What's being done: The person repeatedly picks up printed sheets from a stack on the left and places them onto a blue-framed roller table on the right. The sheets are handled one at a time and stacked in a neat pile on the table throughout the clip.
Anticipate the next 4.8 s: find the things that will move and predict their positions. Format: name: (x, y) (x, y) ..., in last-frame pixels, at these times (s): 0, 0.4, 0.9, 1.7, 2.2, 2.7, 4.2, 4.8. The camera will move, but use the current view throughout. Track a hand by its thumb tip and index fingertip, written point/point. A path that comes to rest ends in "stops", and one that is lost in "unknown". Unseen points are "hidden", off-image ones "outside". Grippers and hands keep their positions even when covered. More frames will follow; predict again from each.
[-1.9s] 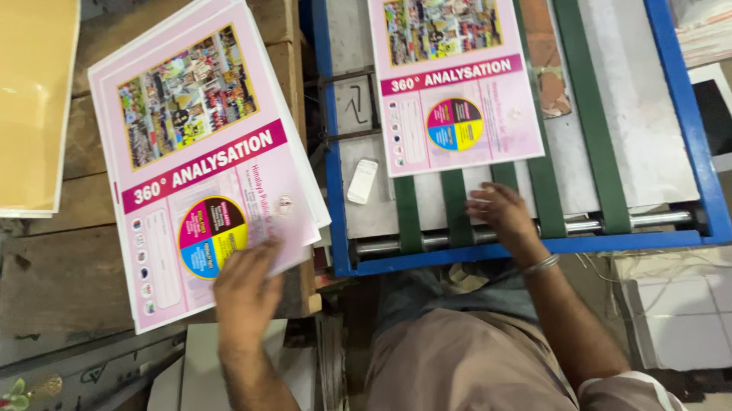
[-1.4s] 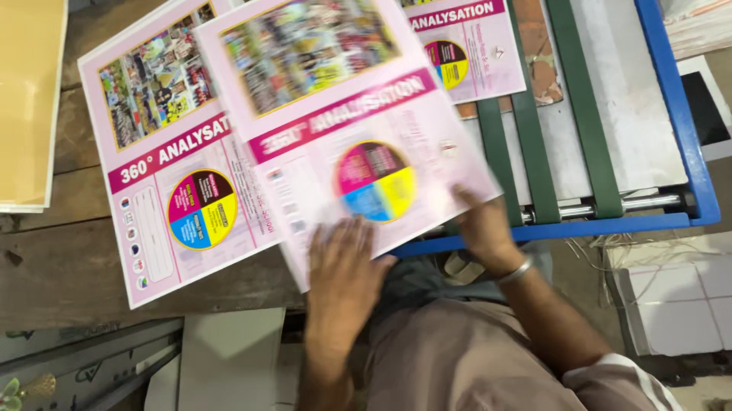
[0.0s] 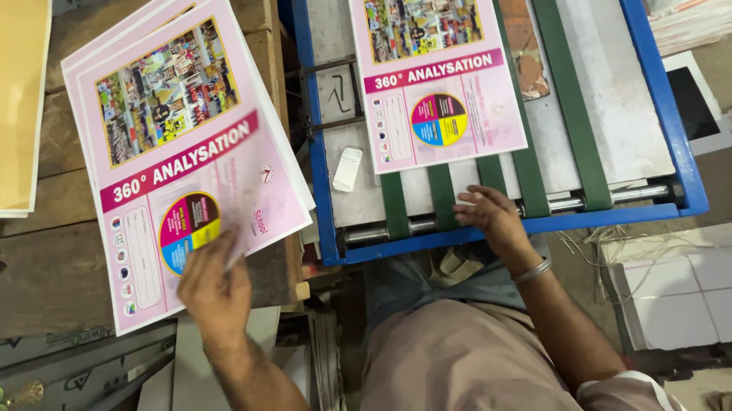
pink printed sheet: (181, 162) (298, 139) (464, 125) (435, 96) (388, 55) (388, 55) hidden hidden
pink printed sheet: hidden (154, 160) (154, 160) (171, 159) (288, 148) (455, 111) (445, 49) outside
pink printed sheet: hidden hidden hidden hidden (139, 168) (139, 168) (286, 150) (187, 122)
left hand: (238, 251)/(231, 226) (413, 266)/(396, 225) (290, 239)/(281, 211) (287, 247)/(278, 218) (415, 247)/(406, 211) (288, 232)/(277, 204) (387, 251)/(384, 220) (300, 246)/(290, 211)
right hand: (477, 196)/(468, 188) (428, 208)/(421, 185) (548, 187)/(554, 174) (508, 176)/(504, 172) (426, 222)/(412, 202) (541, 170)/(549, 152) (423, 243)/(403, 230) (430, 59)/(454, 31)

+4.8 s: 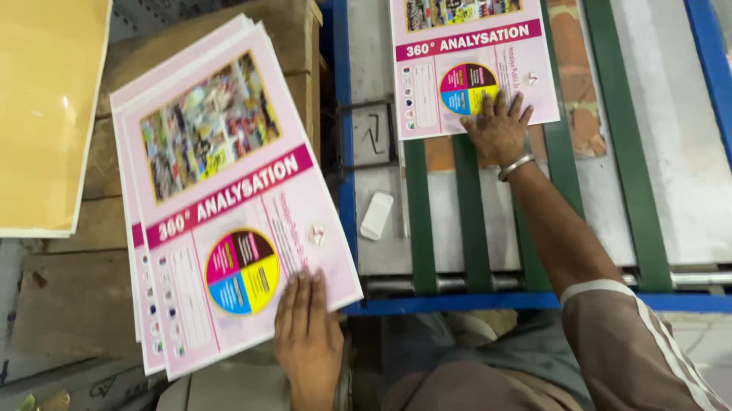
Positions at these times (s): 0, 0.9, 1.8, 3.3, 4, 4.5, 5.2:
pink printed sheet: (231, 196) (456, 133) (466, 73) hidden hidden hidden hidden
pink printed sheet: (140, 234) (140, 234) (230, 218) (470, 116) (468, 75) (468, 75) hidden
pink printed sheet: hidden hidden (313, 268) (227, 218) (361, 199) (475, 200) (440, 92)
left hand: (323, 306)/(316, 272) (352, 314)/(322, 284) (275, 320)/(267, 294) (317, 319)/(311, 286) (395, 305)/(370, 268) (331, 297)/(319, 269) (267, 305)/(264, 274)
right hand: (465, 116)/(490, 89) (550, 203)/(555, 193) (507, 193)/(498, 188) (531, 181)/(522, 179) (496, 230)/(496, 212) (567, 259)/(574, 242) (517, 227)/(511, 221)

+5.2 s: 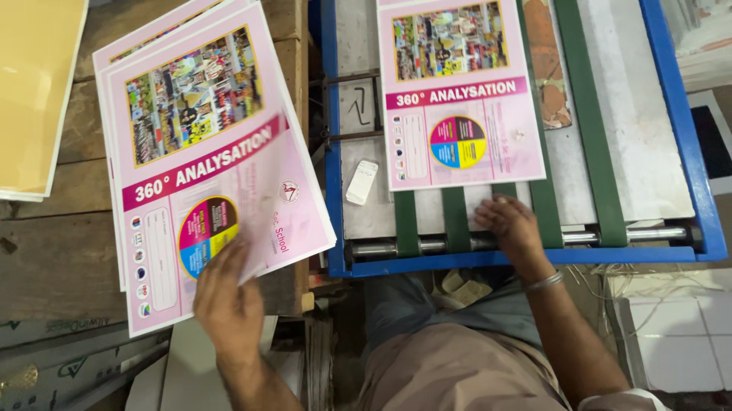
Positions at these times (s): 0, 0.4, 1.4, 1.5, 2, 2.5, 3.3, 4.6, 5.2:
pink printed sheet: (204, 163) (319, 149) (465, 152) (466, 140) (463, 64) (463, 64) (463, 64) hidden hidden
pink printed sheet: (300, 217) (300, 217) (300, 217) (300, 217) (215, 169) (320, 144) (468, 160) (444, 14) (444, 14)
pink printed sheet: hidden hidden hidden hidden hidden (173, 177) (173, 177) (431, 136) (470, 174)
left hand: (252, 272)/(248, 240) (422, 279)/(403, 236) (309, 255)/(303, 231) (314, 260)/(305, 232) (283, 272)/(280, 232) (420, 274)/(401, 234) (310, 254)/(299, 228) (332, 257)/(309, 225) (303, 255)/(295, 231)
right hand: (500, 199)/(493, 194) (427, 233)/(418, 212) (525, 231)/(533, 217) (523, 214)/(531, 201) (489, 208)/(483, 203) (435, 220)/(422, 208) (542, 232)/(543, 222) (524, 196)/(524, 189) (537, 252)/(540, 241)

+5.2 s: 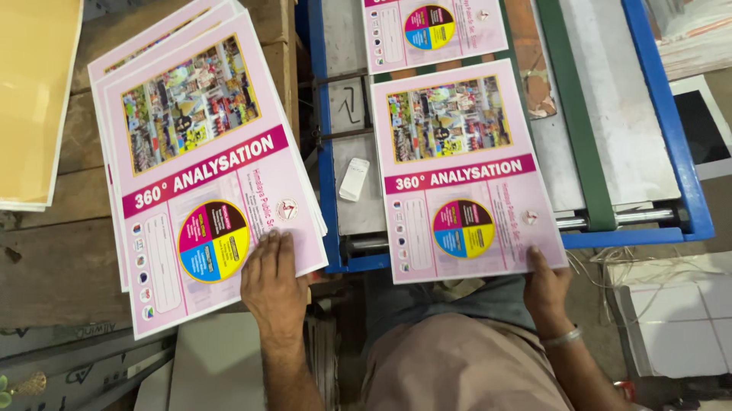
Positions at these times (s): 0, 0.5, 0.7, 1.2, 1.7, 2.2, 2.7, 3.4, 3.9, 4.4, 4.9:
pink printed sheet: (460, 175) (449, 121) (419, 14) (419, 14) (419, 14) (419, 14) (419, 14) hidden hidden hidden hidden
pink printed sheet: (206, 171) (206, 175) (196, 176) (324, 169) (459, 154) (449, 148) (421, 14) stops
pink printed sheet: hidden hidden (178, 174) (178, 174) (178, 174) (178, 174) (201, 168) (383, 134) (472, 162) (453, 127) (439, 12)
pink printed sheet: hidden hidden hidden hidden hidden hidden hidden (196, 159) (196, 159) (196, 159) (261, 176)
left hand: (297, 257)/(287, 234) (301, 268)/(289, 237) (256, 261)/(247, 235) (390, 273)/(364, 236) (301, 248)/(297, 224) (298, 253)/(291, 229) (283, 267)/(271, 233) (332, 250)/(306, 218) (296, 249)/(287, 222) (298, 255)/(291, 231) (339, 259)/(318, 221)
right hand: (533, 249)/(537, 237) (513, 195)/(506, 193) (499, 215)/(495, 207) (466, 216)/(460, 198) (555, 220)/(560, 204) (529, 219)/(533, 209) (520, 198)/(516, 194) (496, 187)/(496, 171) (540, 238)/(551, 218) (513, 189)/(517, 183) (482, 211)/(475, 204)

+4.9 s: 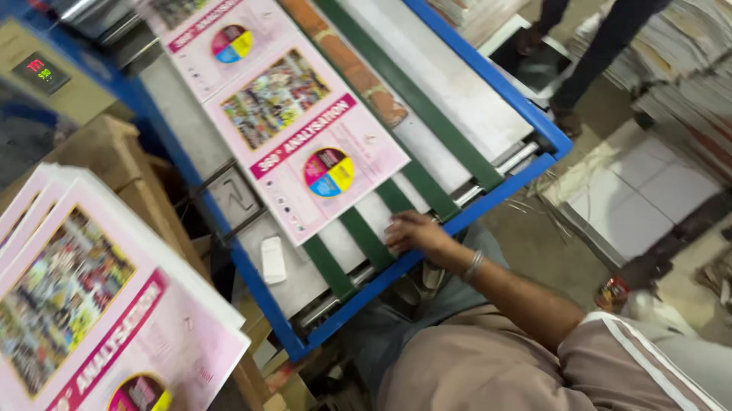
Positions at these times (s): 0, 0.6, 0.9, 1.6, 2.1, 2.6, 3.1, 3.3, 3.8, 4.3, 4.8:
pink printed sheet: (109, 337) (262, 204) (329, 151) (283, 179) (116, 210) (116, 210) (116, 210) (116, 210) (116, 210) hidden hidden
pink printed sheet: hidden (82, 312) (82, 312) (82, 312) (64, 329) (232, 201) (364, 180) (357, 186) (321, 139) (230, 87) (230, 87)
pink printed sheet: hidden hidden hidden hidden (103, 310) (103, 310) (103, 310) (103, 310) (99, 316) (142, 291) (325, 144)
left hand: (276, 343)/(237, 317) (292, 334)/(252, 308) (225, 350)/(195, 330) (231, 359)/(207, 343) (161, 401)/(138, 371) (287, 339)/(249, 322) (239, 358)/(207, 338) (248, 361)/(209, 337) (241, 365)/(212, 339) (303, 323)/(276, 295) (221, 343)/(199, 320)
right hand: (397, 224)/(390, 219) (379, 214)/(373, 210) (438, 181)/(439, 177) (414, 186)/(416, 178) (394, 206)/(385, 203) (369, 210)/(358, 186) (453, 211)/(455, 192) (447, 222)/(447, 206) (402, 177)/(397, 178) (344, 281)/(324, 271) (420, 175)/(419, 160)

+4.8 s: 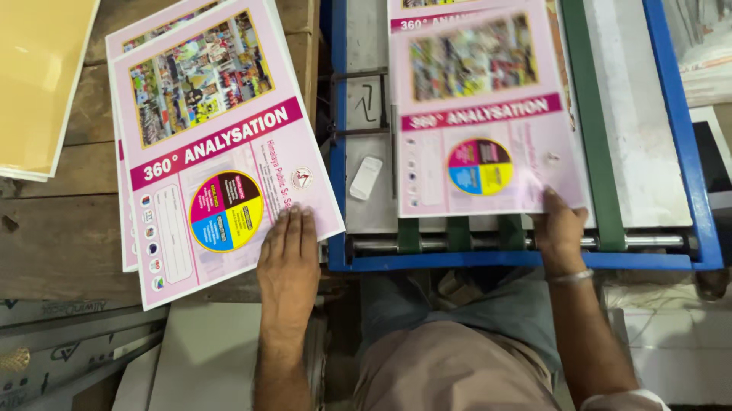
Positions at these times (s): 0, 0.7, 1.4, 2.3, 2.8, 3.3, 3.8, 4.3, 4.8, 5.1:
pink printed sheet: (480, 114) (469, 137) (466, 39) (466, 39) (466, 39) hidden hidden hidden hidden hidden
pink printed sheet: (217, 144) (217, 144) (309, 150) (474, 170) (468, 120) (459, 11) (459, 11) (459, 11) (459, 11) hidden
pink printed sheet: hidden hidden (163, 163) (163, 163) (224, 148) (297, 152) (477, 116) (468, 174) (467, 122) (459, 94)
left hand: (308, 239)/(304, 209) (308, 254)/(308, 228) (418, 258)/(415, 226) (309, 251)/(310, 222) (313, 252)/(310, 219) (403, 256)/(405, 221) (315, 241)/(313, 206) (310, 237)/(304, 209) (317, 247)/(310, 220) (261, 244)/(262, 217)
right hand: (545, 190)/(550, 175) (528, 209)/(537, 199) (426, 239)/(410, 220) (539, 251)/(545, 237) (521, 197)/(517, 193) (433, 242)/(416, 223) (546, 187)/(555, 183) (537, 253)/(541, 241) (531, 201)/(526, 196) (499, 220)/(493, 209)

